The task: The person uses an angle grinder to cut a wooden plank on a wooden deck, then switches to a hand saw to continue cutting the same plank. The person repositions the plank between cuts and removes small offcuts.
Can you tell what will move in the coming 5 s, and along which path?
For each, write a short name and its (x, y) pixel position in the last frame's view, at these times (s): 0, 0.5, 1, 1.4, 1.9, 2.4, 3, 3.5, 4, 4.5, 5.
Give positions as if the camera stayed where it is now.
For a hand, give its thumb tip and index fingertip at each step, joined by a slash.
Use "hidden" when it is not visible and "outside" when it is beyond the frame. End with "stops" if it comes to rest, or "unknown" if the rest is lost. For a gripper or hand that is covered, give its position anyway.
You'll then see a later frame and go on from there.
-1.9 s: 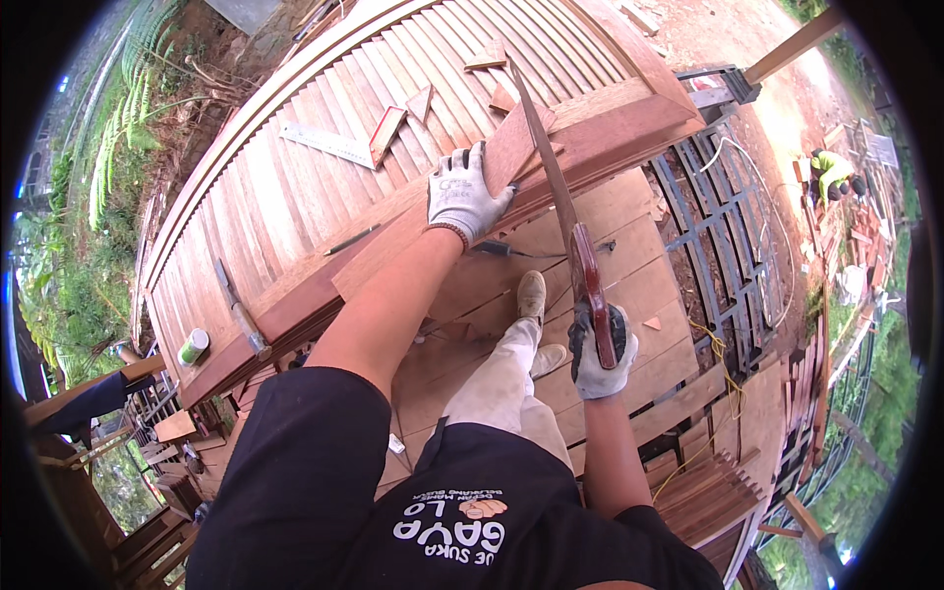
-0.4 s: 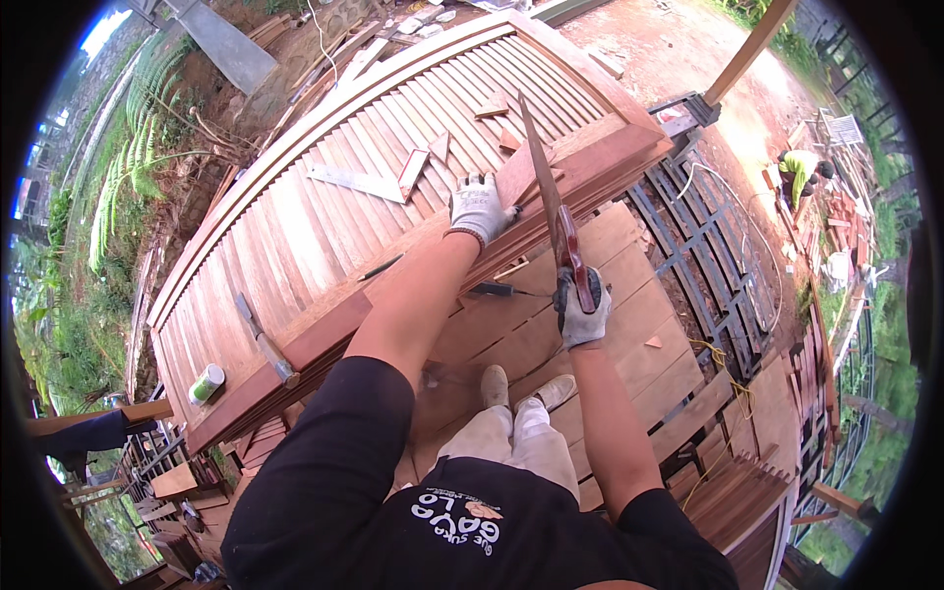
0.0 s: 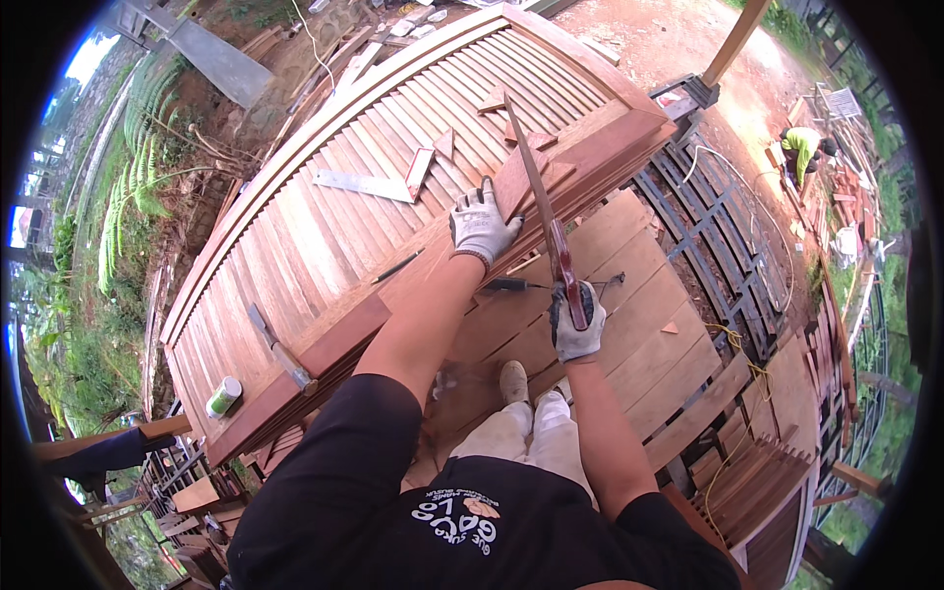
hand saw with red-brown handle: (547, 218) (565, 270) (556, 243) (558, 253) (550, 208) (553, 211) (557, 260) (552, 218) (549, 207) (553, 264) (552, 263)
right hand: (557, 295)/(563, 286) (574, 358)/(576, 349) (567, 336)/(571, 326) (568, 347)/(571, 338) (557, 287)/(561, 277) (561, 292)/(566, 283) (567, 346)/(571, 333) (565, 298)/(568, 287) (560, 287)/(565, 279) (563, 356)/(567, 351) (559, 353)/(562, 342)

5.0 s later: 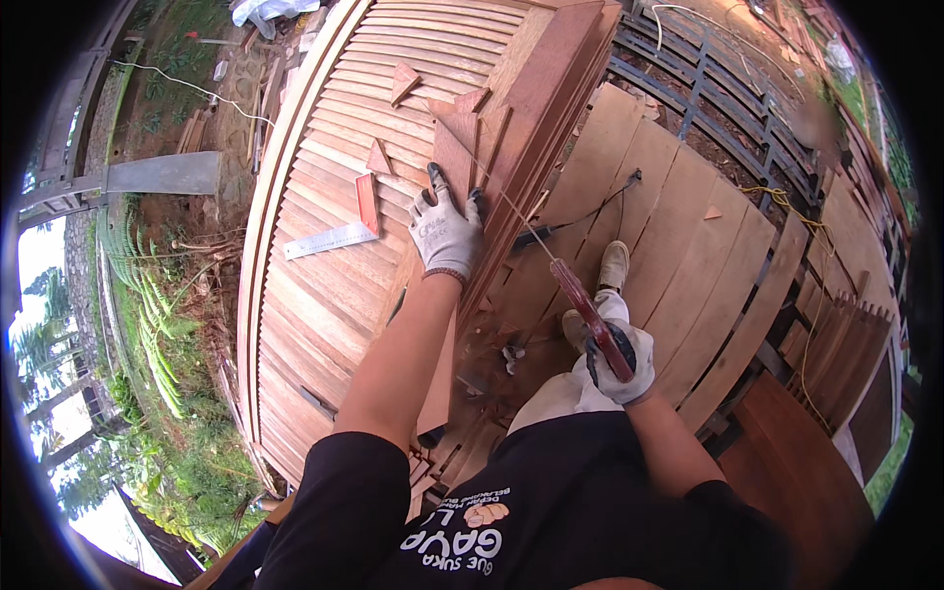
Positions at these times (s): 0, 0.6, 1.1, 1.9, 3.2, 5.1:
hand saw with red-brown handle: (543, 248) (513, 249) (538, 231) (555, 201) (516, 140) (522, 142)
long reddish wooden plank: (453, 165) (437, 180) (467, 165) (483, 142) (478, 133) (479, 130)
left hand: (475, 197)/(427, 165) (460, 217)/(415, 178) (486, 210)/(455, 172) (507, 171)/(448, 143) (501, 162)/(446, 140) (501, 161)/(446, 140)
right hand: (588, 346)/(587, 334) (560, 337)/(561, 323) (589, 330)/(590, 318) (604, 316)/(604, 300) (568, 230)/(570, 214) (578, 235)/(580, 223)

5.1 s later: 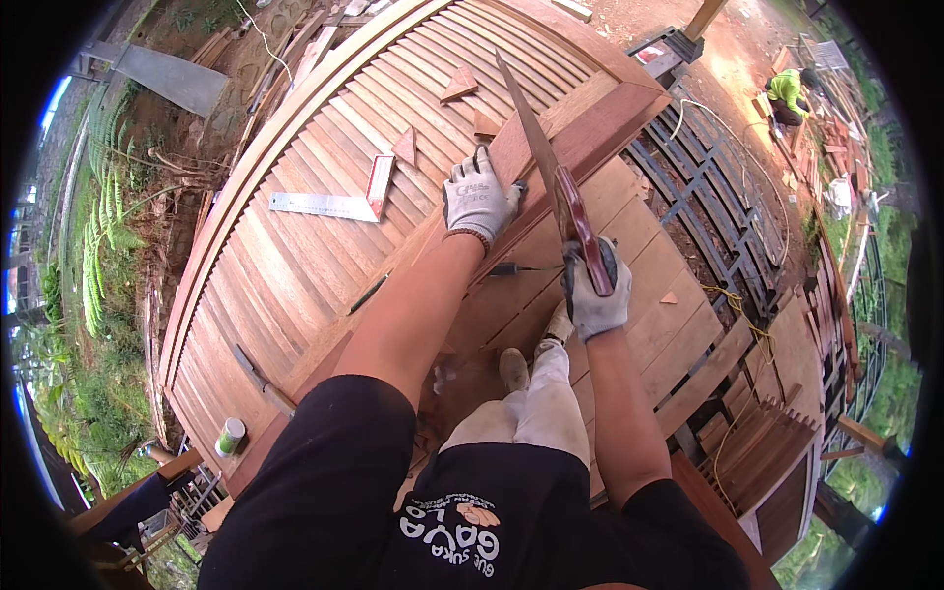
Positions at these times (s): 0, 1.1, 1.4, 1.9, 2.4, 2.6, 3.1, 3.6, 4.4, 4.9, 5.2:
hand saw with red-brown handle: (553, 180) (572, 266) (557, 224) (567, 257) (561, 237) (552, 198) (558, 236) (563, 248) (562, 260) (562, 243) (557, 252)
right hand: (574, 278)/(578, 268) (580, 347)/(587, 335) (573, 307)/(579, 292) (580, 337)/(582, 330) (576, 317)/(580, 307) (570, 289)/(574, 281) (572, 326)/(577, 316) (574, 343)/(580, 331) (572, 352)/(575, 343) (575, 332)/(577, 325) (568, 339)/(573, 328)

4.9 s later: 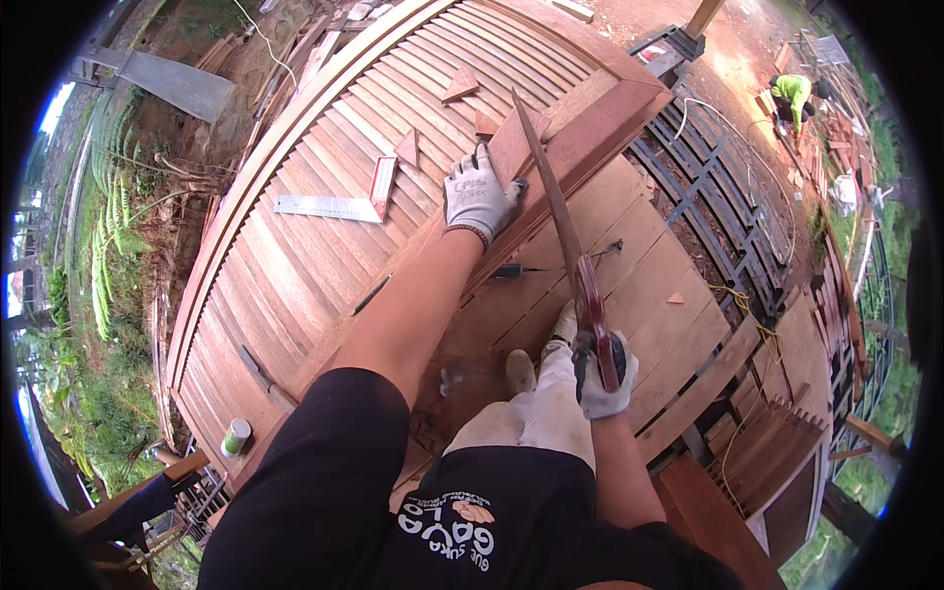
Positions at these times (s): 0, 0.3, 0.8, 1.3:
hand saw with red-brown handle: (568, 240) (563, 249) (568, 244) (552, 173)
right hand: (581, 331)/(583, 323) (573, 337)/(579, 326) (577, 327)/(581, 317) (569, 272)/(573, 263)

